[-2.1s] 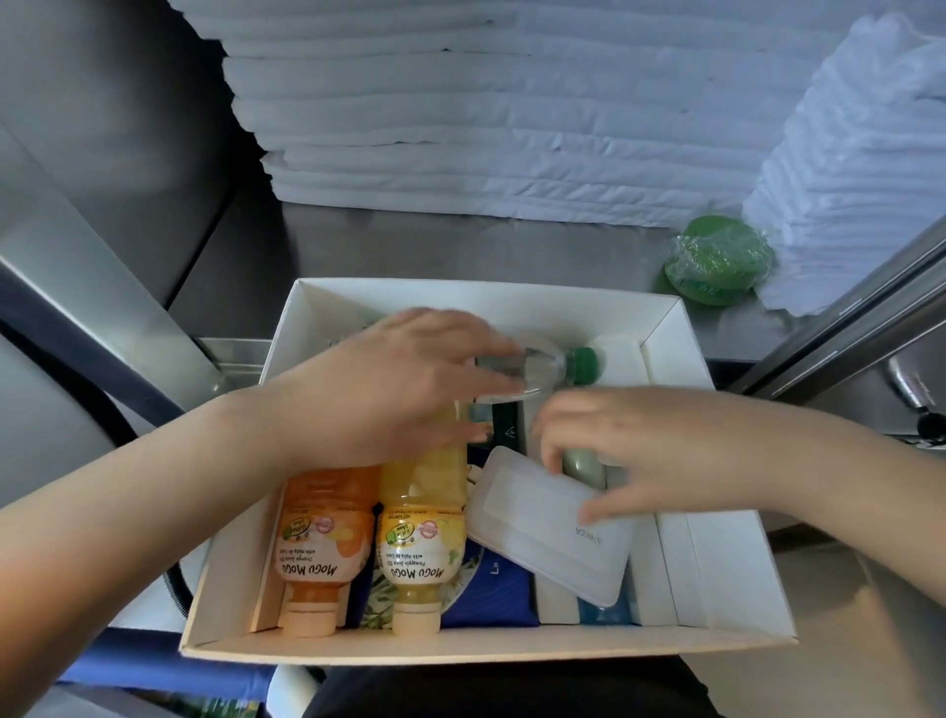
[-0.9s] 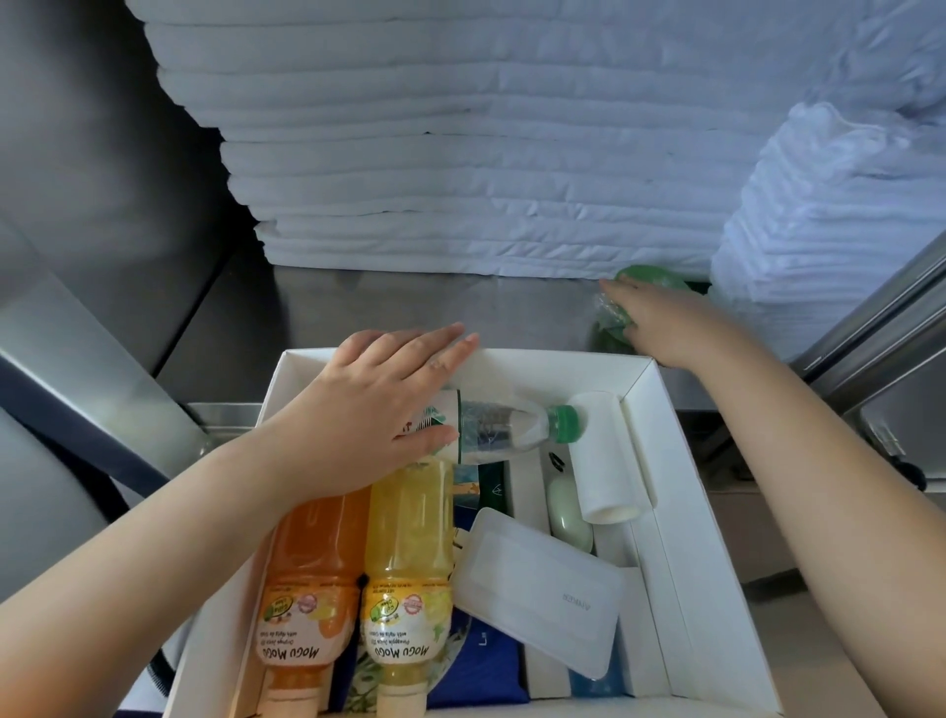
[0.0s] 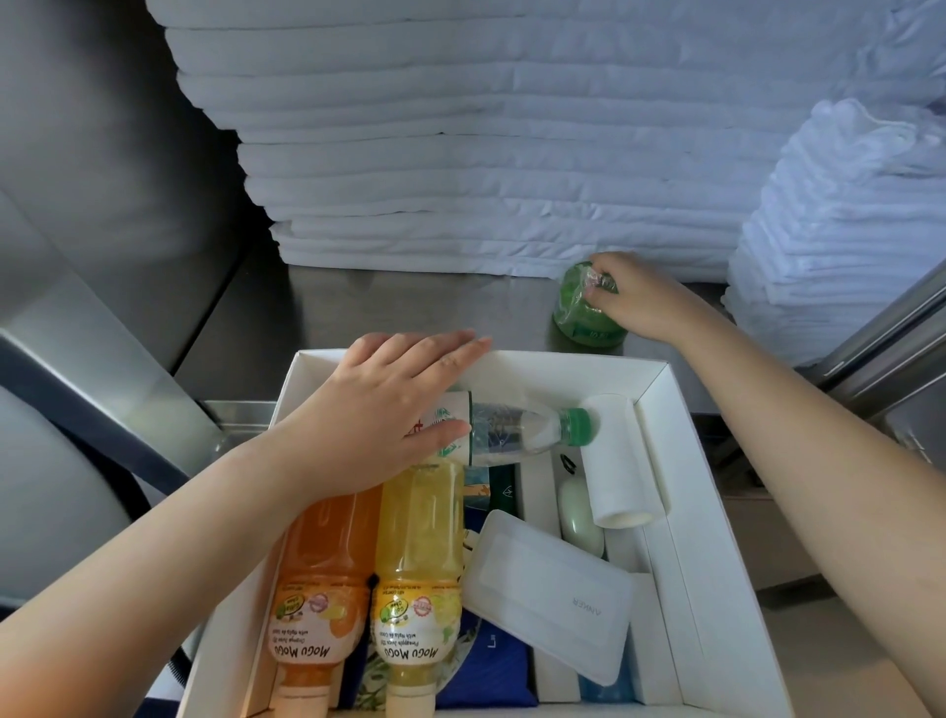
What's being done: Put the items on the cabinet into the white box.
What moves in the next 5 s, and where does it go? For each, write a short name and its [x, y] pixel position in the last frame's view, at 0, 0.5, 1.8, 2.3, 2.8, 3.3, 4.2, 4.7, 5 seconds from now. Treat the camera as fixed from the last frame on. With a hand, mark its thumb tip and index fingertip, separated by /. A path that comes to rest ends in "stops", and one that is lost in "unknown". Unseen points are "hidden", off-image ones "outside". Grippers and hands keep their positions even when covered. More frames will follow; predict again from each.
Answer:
green jar in plastic wrap: [590, 305] [590, 310] [565, 463] [545, 516] [547, 507] stops
white cardboard box: [485, 548] [485, 548] [485, 548] [485, 548] [485, 548] [485, 548] [520, 610] [495, 618] [482, 616]
left hand: [468, 413]/[480, 336] [469, 410]/[482, 335] [542, 540]/[541, 368] [528, 553]/[541, 457] [497, 441]/[510, 352] [457, 413]/[458, 317] [467, 420]/[442, 363] outside outside
right hand: [584, 289]/[591, 288] [566, 320]/[572, 268] [544, 538]/[521, 406] [513, 570]/[541, 480] [557, 471]/[558, 389] [564, 432]/[552, 358] outside outside outside

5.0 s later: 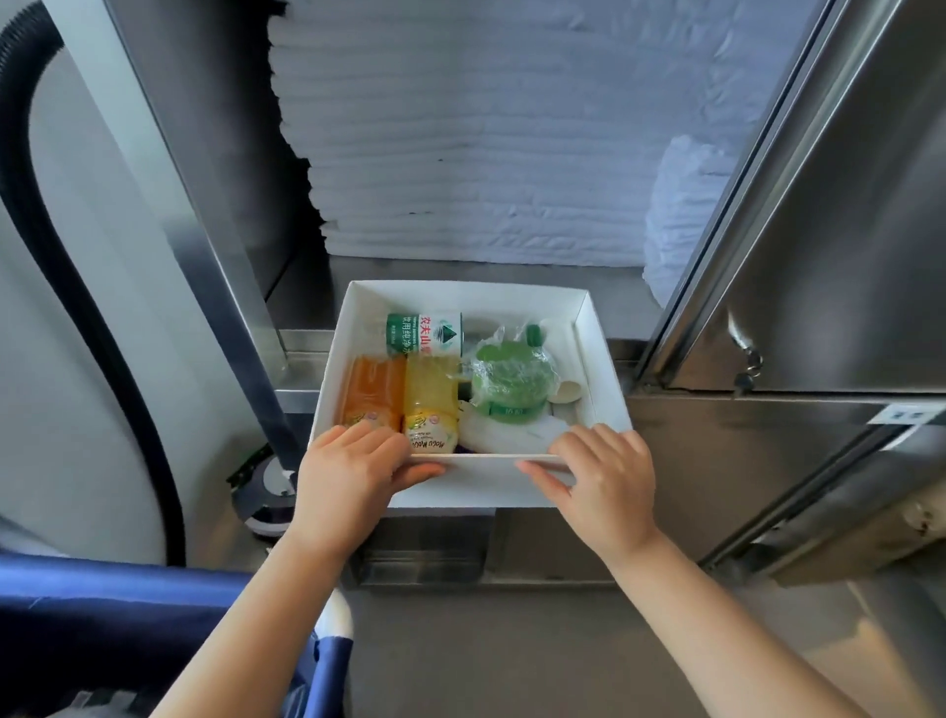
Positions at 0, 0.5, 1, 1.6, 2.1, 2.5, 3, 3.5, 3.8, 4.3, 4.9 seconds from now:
white cardboard box: [470, 394] [462, 384] [635, 430] outside hidden outside outside outside outside outside outside
left hand: [441, 458]/[391, 464] [424, 362]/[393, 409] [571, 383]/[519, 460] outside outside outside outside outside outside outside outside
right hand: [522, 447]/[566, 459] [587, 358]/[584, 417] [792, 365]/[778, 438] outside unknown

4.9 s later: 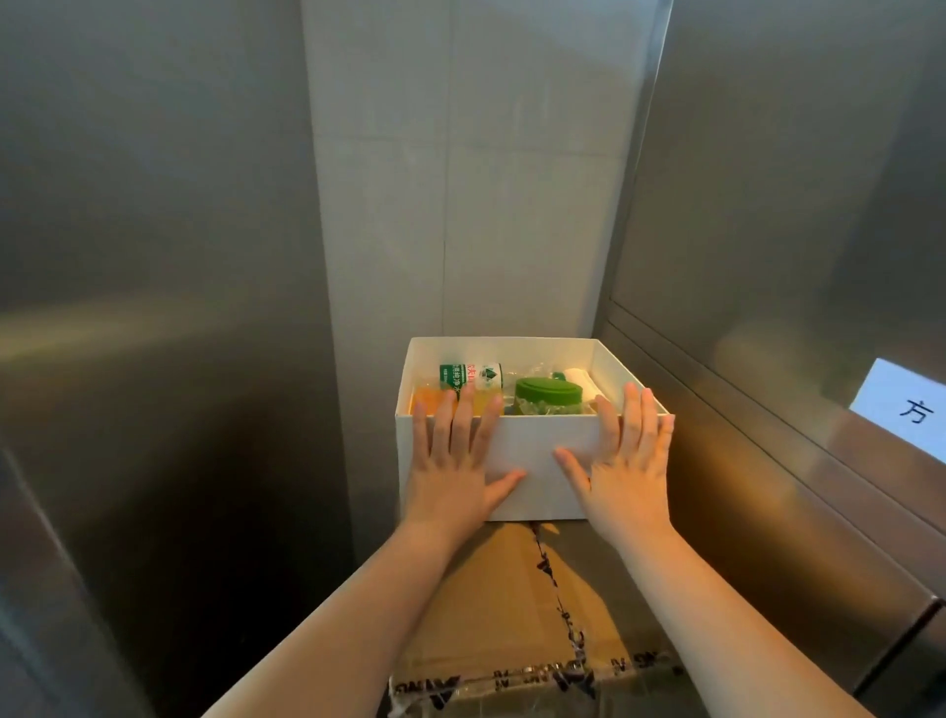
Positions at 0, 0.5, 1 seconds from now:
white cardboard box: [525, 428] [502, 366] [496, 363]
left hand: [518, 470]/[486, 395] [496, 403]/[472, 345] [487, 396]/[470, 341]
right hand: [560, 439]/[601, 397] [527, 378]/[561, 350] [523, 384]/[558, 339]

